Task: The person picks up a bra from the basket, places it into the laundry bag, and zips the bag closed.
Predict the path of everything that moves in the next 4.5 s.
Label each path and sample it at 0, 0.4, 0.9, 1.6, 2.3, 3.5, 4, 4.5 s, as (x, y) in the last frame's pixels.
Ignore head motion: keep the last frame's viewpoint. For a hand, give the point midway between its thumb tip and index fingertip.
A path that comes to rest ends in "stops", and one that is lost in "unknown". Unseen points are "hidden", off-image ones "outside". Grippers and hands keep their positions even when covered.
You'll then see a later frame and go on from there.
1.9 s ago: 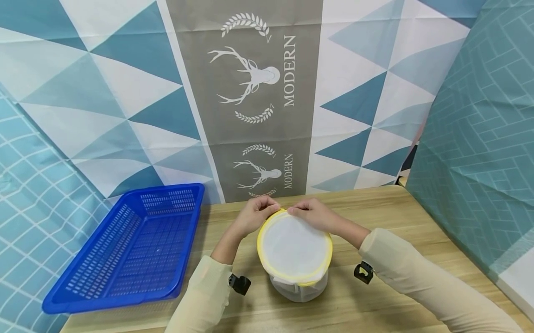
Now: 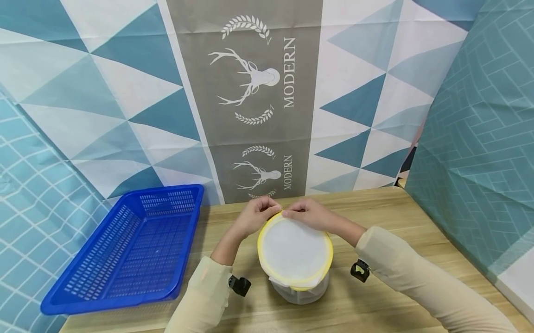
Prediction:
left hand: (276, 210) (273, 212) (276, 211) (275, 213) (278, 212) (278, 208) (286, 209) (287, 208)
right hand: (279, 218) (281, 218) (278, 216) (281, 218) (281, 221) (289, 211) (294, 214) (293, 216)

